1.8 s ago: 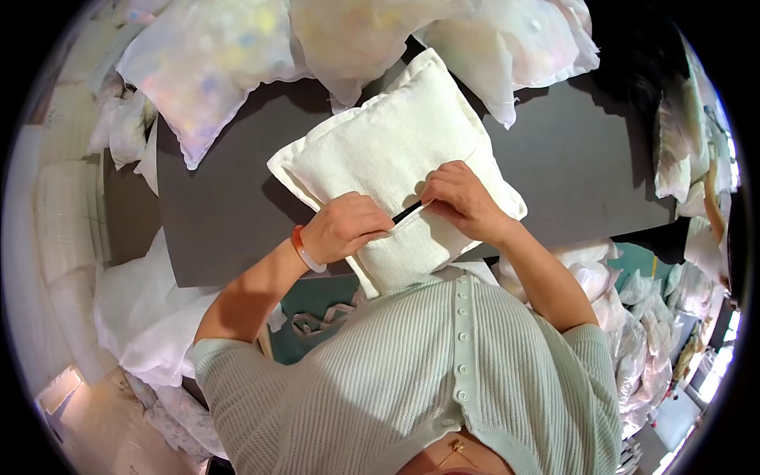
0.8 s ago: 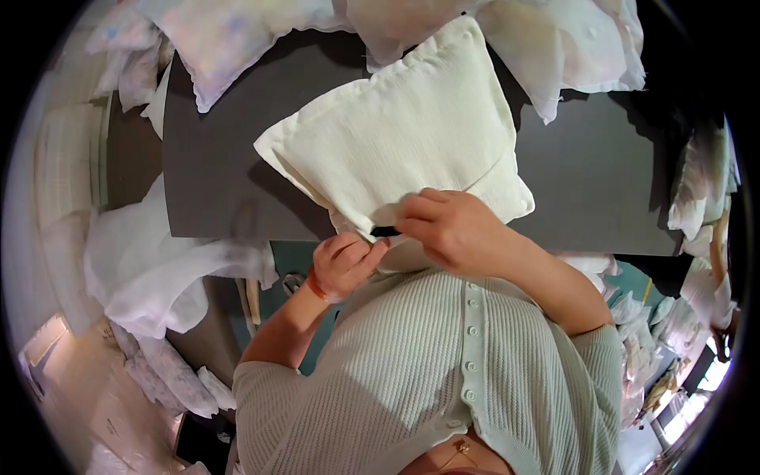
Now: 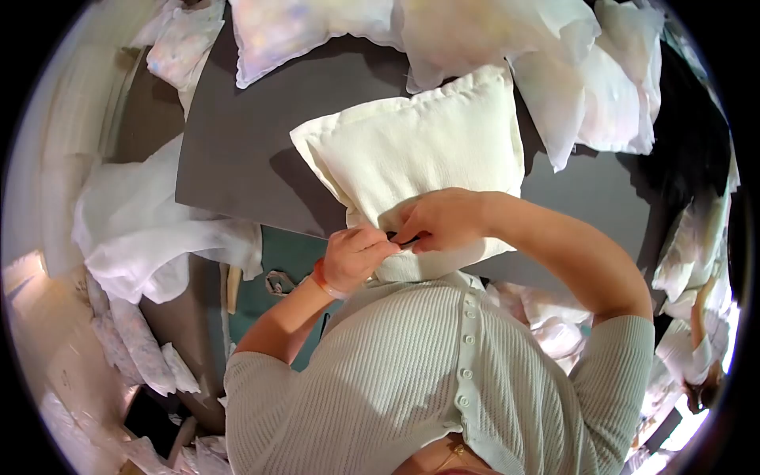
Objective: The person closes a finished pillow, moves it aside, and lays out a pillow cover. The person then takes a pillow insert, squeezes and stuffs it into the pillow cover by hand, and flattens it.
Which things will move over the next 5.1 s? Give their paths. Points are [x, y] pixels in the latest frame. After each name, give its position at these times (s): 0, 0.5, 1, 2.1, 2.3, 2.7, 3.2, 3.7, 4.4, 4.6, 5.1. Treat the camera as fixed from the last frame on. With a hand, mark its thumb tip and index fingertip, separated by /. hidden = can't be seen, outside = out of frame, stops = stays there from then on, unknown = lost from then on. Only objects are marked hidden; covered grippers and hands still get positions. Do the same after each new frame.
cream square pillow: [418, 164] [412, 166] [414, 175] [440, 158] [532, 198] [651, 281] [507, 170] [470, 197] [522, 197] [503, 191] hidden
left hand: [388, 249]/[391, 248] [374, 229]/[369, 224] [384, 234]/[386, 221] [366, 175]/[342, 147] [410, 194]/[431, 168] unknown
right hand: [418, 253]/[400, 251] [402, 237]/[387, 226] [424, 228]/[421, 221] [521, 175]/[521, 145] [629, 222]/[618, 206] unknown

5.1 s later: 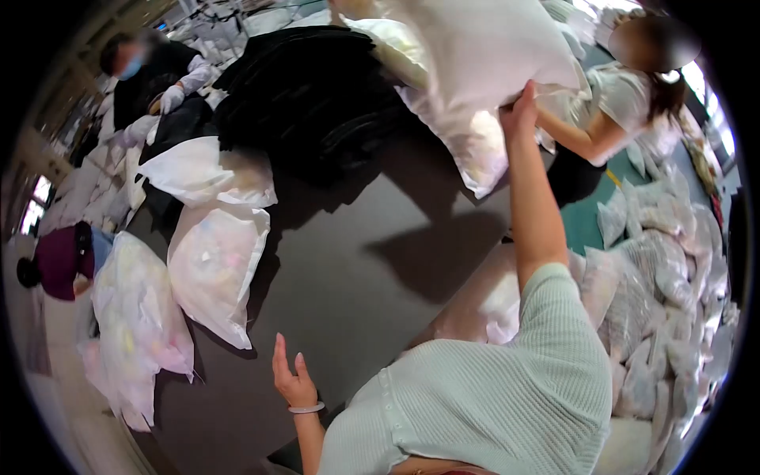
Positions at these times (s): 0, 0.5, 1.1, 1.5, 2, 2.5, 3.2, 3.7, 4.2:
stack of black pillow covers: hidden hidden [247, 74] [242, 82] [266, 25] [189, 246] [301, 323] [297, 335] [291, 340]
left hand: [294, 354]/[277, 338] [302, 360]/[287, 346] [293, 404]/[281, 395] [311, 448]/[298, 444] [307, 420]/[299, 413] [269, 388]/[270, 377] [286, 379]/[276, 366] [281, 382]/[264, 374] [254, 380]/[246, 364]
right hand: [530, 81]/[520, 74] [503, 75]/[496, 73] [254, 62]/[251, 50] [260, 76]/[244, 49] outside [247, 347]/[254, 283] [391, 317]/[411, 299] [361, 382]/[331, 369] [343, 406]/[329, 386]

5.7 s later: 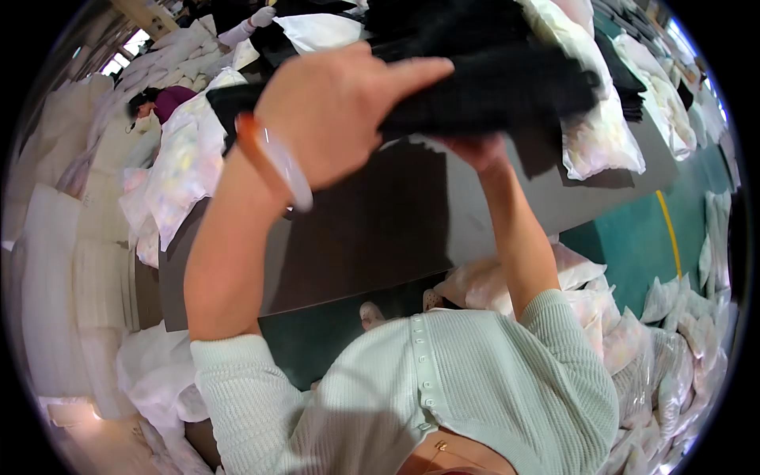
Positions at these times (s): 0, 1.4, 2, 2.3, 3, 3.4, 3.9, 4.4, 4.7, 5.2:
stack of black pillow covers: [439, 95] [416, 196] [398, 201] [376, 275] stops
white pillow insert with pastel filling: [309, 118] [309, 118] [309, 118] [309, 118] [312, 114] [300, 76] [383, 163] [360, 187] [368, 186] [373, 170]
left hand: [363, 113]/[440, 62] [343, 248]/[324, 245] [309, 191]/[308, 175] [306, 162]/[297, 140] [269, 161]/[283, 172] [235, 46]/[242, 44] [247, 189]/[258, 189] [351, 183]/[336, 153] [377, 183]/[358, 152] [370, 157]/[357, 133]
right hand: [481, 93]/[441, 88] [480, 154]/[495, 156] [486, 183]/[488, 179] [415, 290]/[415, 294] [366, 224]/[371, 195] [371, 224]/[374, 194] [505, 133]/[475, 139] [428, 193]/[426, 186] [393, 173]/[395, 168] [375, 155]/[384, 145]

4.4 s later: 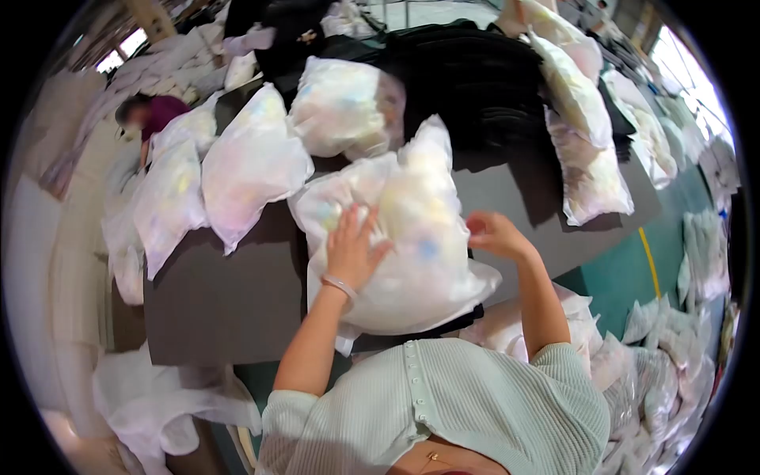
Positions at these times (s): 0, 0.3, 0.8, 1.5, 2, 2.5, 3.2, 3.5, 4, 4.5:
white pillow insert with pastel filling: [392, 243] [396, 242] [391, 223] [388, 239] [389, 237] [391, 229] [371, 235] [368, 249] [377, 257] [372, 261]
left hand: [387, 241]/[371, 207] [412, 241]/[391, 206] [394, 208]/[379, 180] [395, 245]/[383, 205] [396, 236]/[383, 202] [386, 215]/[379, 183] [270, 287]/[275, 282] [276, 311]/[277, 304] [332, 336]/[343, 346] [344, 319]/[352, 321]
right hand: [464, 256]/[458, 246] [429, 232]/[431, 227] [400, 207]/[409, 196] [401, 242]/[404, 217] [400, 240]/[400, 206] [399, 243]/[393, 211] [364, 286]/[357, 273] [377, 280]/[373, 276] [350, 300]/[348, 293] [340, 379]/[329, 427]

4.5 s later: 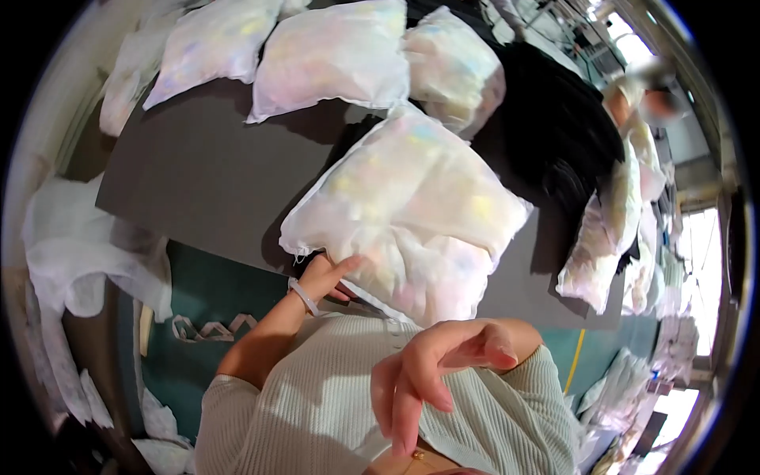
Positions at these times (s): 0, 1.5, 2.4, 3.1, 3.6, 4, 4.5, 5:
white pillow insert with pastel filling: [406, 216] [386, 221] [361, 252] [378, 239] [400, 218] [411, 180] [423, 171] [402, 169]
left hand: [360, 259]/[357, 264] [326, 264]/[330, 250] [314, 259]/[310, 252] [307, 246]/[300, 238] [349, 259]/[344, 240] [331, 201]/[311, 170] [409, 210]/[423, 183] [399, 214]/[408, 184]
right hand: [513, 354]/[437, 408] [330, 254]/[323, 242] [327, 263]/[310, 243] [320, 238]/[322, 229] [455, 160]/[475, 138] [465, 198]/[479, 174] [452, 187]/[468, 163] [441, 165]/[465, 150]

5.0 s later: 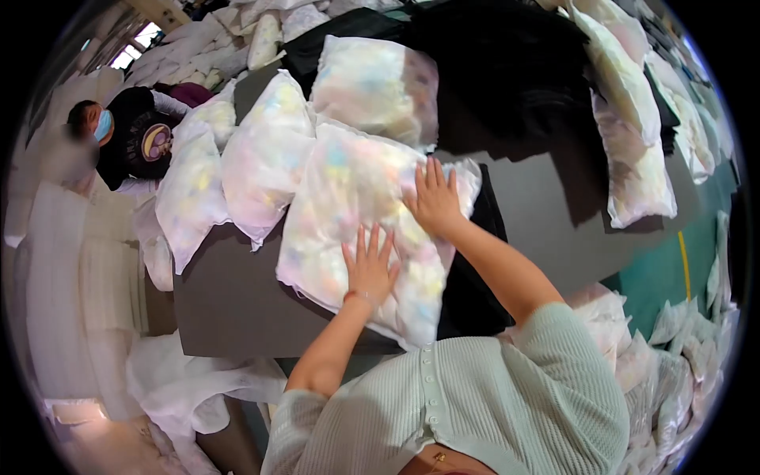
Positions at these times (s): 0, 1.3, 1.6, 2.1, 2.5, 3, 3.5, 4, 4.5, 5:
stack of black pillow covers: [465, 279] [465, 279] [465, 279] [465, 279] [465, 279] [465, 279] [465, 279] [465, 279] [390, 280] [371, 281]
white pillow insert with pastel filling: [374, 226] [372, 237] [376, 239] [421, 242] [415, 248] [464, 216] [585, 215] [541, 233] [443, 254] [467, 260]
left hand: [397, 264]/[389, 233] [296, 288]/[291, 288] [355, 300]/[327, 286] [370, 298]/[362, 286] [411, 283]/[364, 256] [437, 313]/[445, 279] [422, 273]/[428, 261] [418, 275]/[418, 257] [363, 260]/[368, 252] [380, 282]/[372, 273]
right hand: [407, 197]/[421, 165] [413, 171]/[428, 149] [431, 160]/[429, 140] [430, 130]/[446, 108] [397, 212]/[374, 179] [488, 200]/[482, 180] [624, 230]/[626, 212] [570, 245]/[568, 230] [445, 247]/[432, 237] [418, 269]/[412, 261]

